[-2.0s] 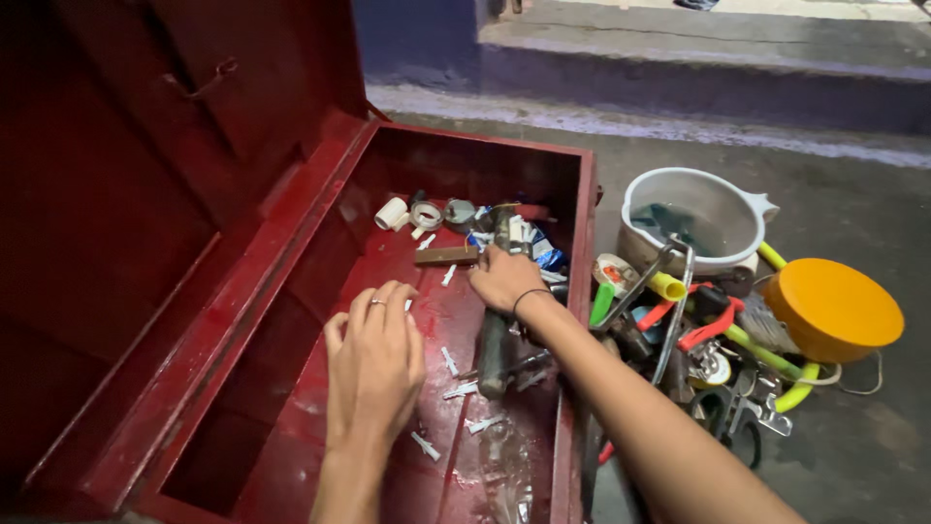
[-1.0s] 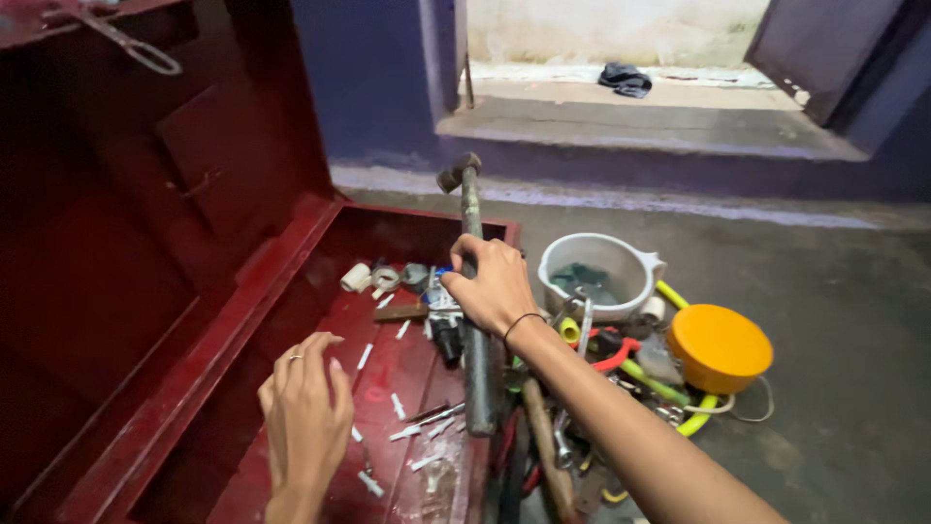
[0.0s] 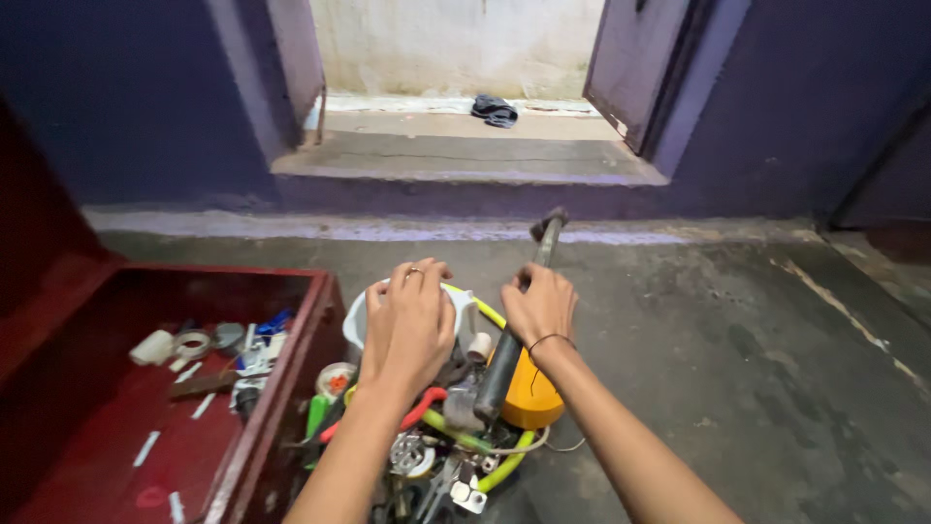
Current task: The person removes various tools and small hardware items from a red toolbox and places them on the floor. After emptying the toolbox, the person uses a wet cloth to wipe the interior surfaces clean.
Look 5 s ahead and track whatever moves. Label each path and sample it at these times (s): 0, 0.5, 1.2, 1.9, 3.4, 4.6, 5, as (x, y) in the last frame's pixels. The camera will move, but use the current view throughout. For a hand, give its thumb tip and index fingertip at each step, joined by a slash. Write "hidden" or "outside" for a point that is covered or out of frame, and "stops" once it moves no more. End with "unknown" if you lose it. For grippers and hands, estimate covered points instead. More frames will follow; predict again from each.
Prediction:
ball-peen hammer: (524, 309) (534, 353) (545, 343) (517, 336) stops
black plastic hose connector: (247, 402) (247, 402) (247, 402) (247, 402) hidden (492, 361) (505, 358)
left hand: (445, 296)/(444, 275) (491, 317)/(490, 294) (456, 325)/(459, 299) (180, 368)/(179, 342) (13, 436)/(9, 406) (375, 326)/(373, 295) (464, 330)/(466, 298)
right hand: (514, 285)/(517, 281) (540, 326)/(547, 326) (505, 307)/(528, 292) (264, 340)/(277, 314) (222, 409)/(226, 376) (495, 288)/(534, 259) (553, 344)/(594, 335)

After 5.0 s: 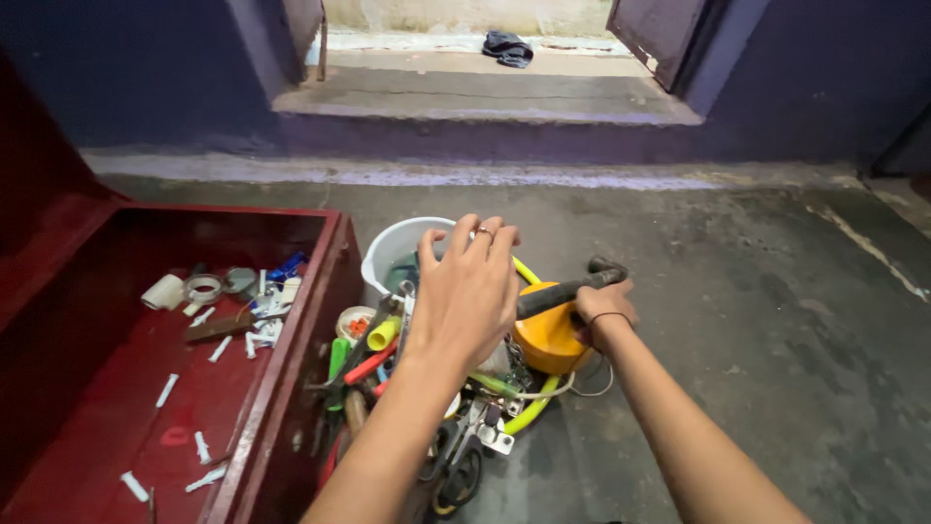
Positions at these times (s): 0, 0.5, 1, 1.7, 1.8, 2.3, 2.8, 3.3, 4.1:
left hand: (509, 272)/(510, 237) (505, 281)/(505, 250) (427, 287)/(428, 260) (138, 315)/(130, 288) (82, 324)/(73, 294) outside (0, 353)/outside (12, 347)/outside (4, 346)/outside
right hand: (585, 292)/(627, 283) (564, 289)/(566, 306) (557, 231)/(586, 221) (251, 280)/(256, 257) (228, 291)/(229, 264) (164, 317)/(160, 269) (152, 323)/(146, 263) (141, 335)/(142, 275) (113, 399)/(126, 349)

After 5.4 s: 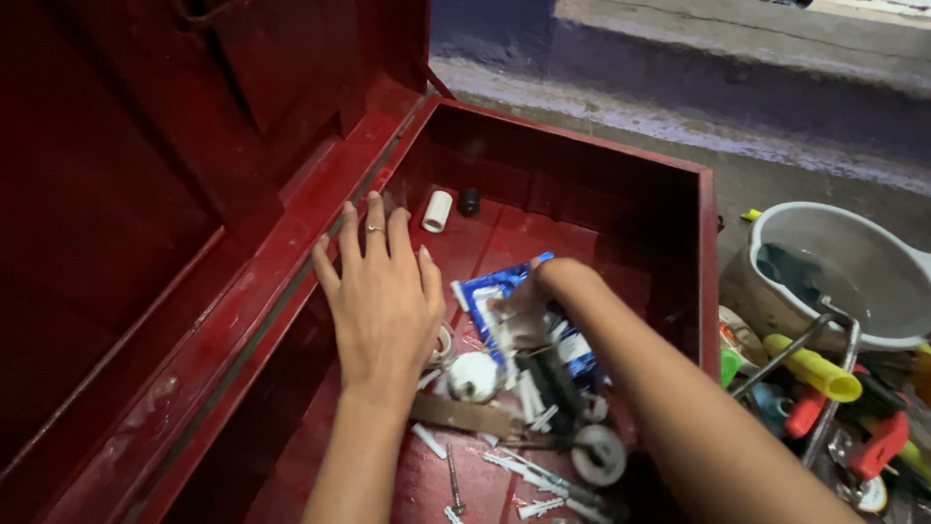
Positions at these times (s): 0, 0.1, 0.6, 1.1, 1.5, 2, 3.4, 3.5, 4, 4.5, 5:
white PVC coupling: (436, 211) (436, 211) (436, 211) (436, 211) (436, 211) (430, 203) (444, 280) (444, 280) (444, 280) (444, 280) hidden
black-handled screwdriver: (553, 393) (543, 410) (503, 433) stops
blue plastic packet: (521, 313) (508, 330) (490, 346) (490, 346) (490, 346) (490, 346) (490, 346) (490, 346) (490, 346) (473, 363) (468, 368)
small black cap: (468, 202) (468, 202) (468, 202) (468, 202) (468, 202) (437, 188) hidden hidden (416, 253) (416, 253) hidden
flat white tape roll: (598, 454) (586, 473) (581, 502) stops
left hand: (421, 252)/(395, 209) (422, 254)/(393, 211) (423, 252)/(397, 208) (422, 250)/(395, 207) (424, 246)/(394, 204) (422, 245)/(394, 208) (421, 252)/(394, 218) stops
right hand: (502, 300)/(539, 263) (492, 312)/(527, 277) (557, 225)/(596, 197) (506, 234)/(558, 214) (465, 228)/(507, 191) (410, 224)/(429, 186) (651, 409)/(629, 379) (658, 410)/(627, 378) (602, 412)/(588, 401) (529, 405)/(545, 400) (421, 256)/(431, 207)

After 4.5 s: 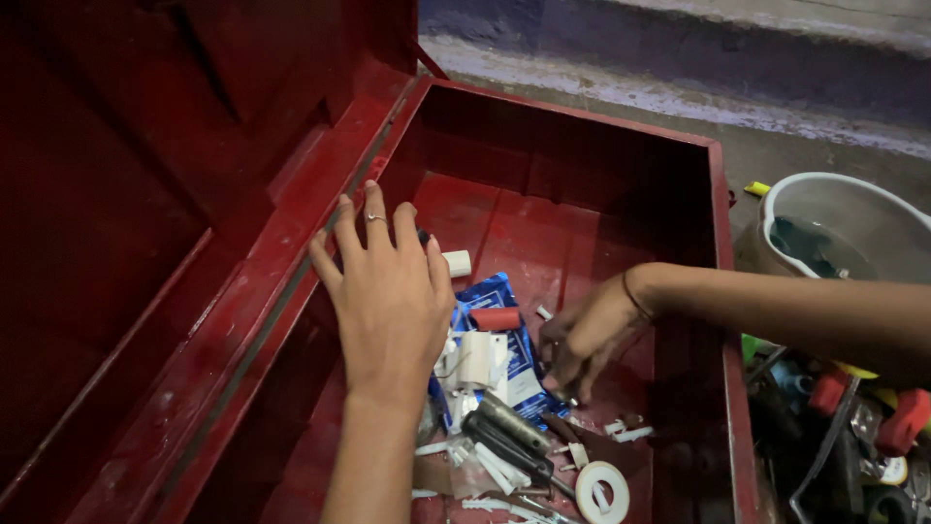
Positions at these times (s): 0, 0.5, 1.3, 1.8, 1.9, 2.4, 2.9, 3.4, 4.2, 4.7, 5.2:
white PVC coupling: (455, 263) hidden hidden hidden hidden (608, 266) outside outside outside stops
white PVC coupling: (474, 358) (474, 358) (474, 358) (474, 358) (474, 358) (474, 358) (474, 358) (474, 358) (474, 358) (531, 399) (590, 349)
blue plastic packet: (492, 349) (486, 354) (495, 369) (503, 357) stops
small black cap: (423, 237) hidden hidden (480, 277) (499, 271) stops
left hand: (430, 244)/(400, 212) (428, 236)/(399, 208) (425, 237)/(398, 204) (427, 243)/(401, 210) (427, 247)/(404, 212) (456, 264)/(430, 208) (794, 308)/(794, 243) outside (501, 404)/(485, 344) (513, 385)/(459, 361) (541, 332)/(505, 295)
right hand: (547, 388)/(561, 381) (424, 241)/(431, 189) (456, 326)/(437, 284) (528, 323)/(486, 246) (529, 327)/(510, 252) (586, 280)/(588, 248) (929, 207)/(909, 193) outside (658, 390)/(656, 343) (616, 392)/(622, 362) (621, 405)/(622, 278)

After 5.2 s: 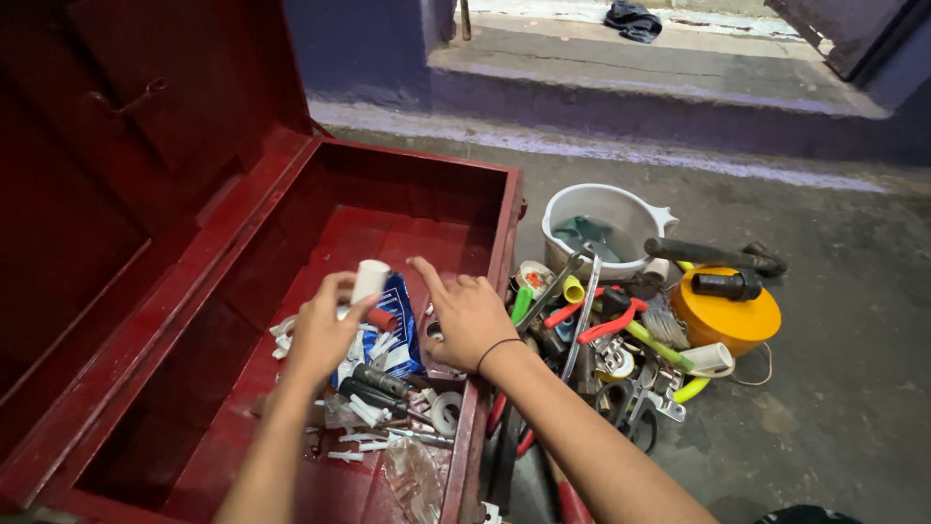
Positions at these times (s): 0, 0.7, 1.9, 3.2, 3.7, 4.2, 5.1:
white PVC coupling: (370, 282) (462, 270) (554, 394) stops
metal socket tube: (381, 381) (381, 381) hidden (598, 292) (598, 311) (596, 336) (596, 336)
black-handled screwdriver: (378, 400) (378, 400) (378, 400) hidden (389, 400) (390, 312) (583, 240)
left hand: (375, 295)/(356, 275) (399, 300)/(390, 296) (393, 326)/(370, 326) (402, 415)/(379, 372) (392, 395)/(384, 384) (373, 289)/(378, 306) (342, 357)/(269, 319)
right hand: (431, 338)/(418, 253) (442, 282)/(466, 264) (463, 306)/(464, 267) (578, 310)/(625, 248) (568, 321)/(606, 267) (424, 330)/(414, 270) (595, 272)/(609, 287)

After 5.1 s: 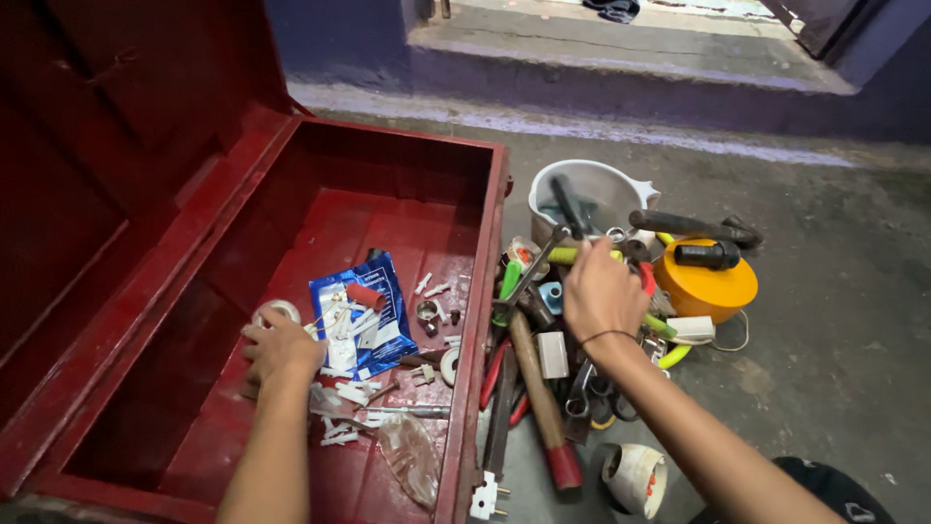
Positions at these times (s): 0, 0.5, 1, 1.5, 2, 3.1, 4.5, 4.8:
black-handled screwdriver: (570, 213) (555, 290) (540, 367) (526, 443) stops
small round motor with yellow wires: hidden hidden (383, 276) (426, 279) hidden (554, 275) hidden hidden
translucent tape roll: (276, 314) (276, 314) (276, 314) (276, 314) hidden (286, 289) (567, 276) hidden
left hand: (330, 340)/(254, 304) (337, 327)/(260, 299) (371, 278)/(350, 244) (367, 270)/(346, 253) (311, 323)/(291, 289) (309, 304)/(258, 283) (422, 367)/(417, 333) (414, 358)/(416, 334)
right hand: (583, 244)/(596, 260) (554, 312)/(562, 318) (391, 322)/(412, 237) (407, 304)/(437, 254) (579, 272)/(572, 236) (444, 316)/(428, 271) (536, 285)/(599, 255) (532, 259)/(575, 229)

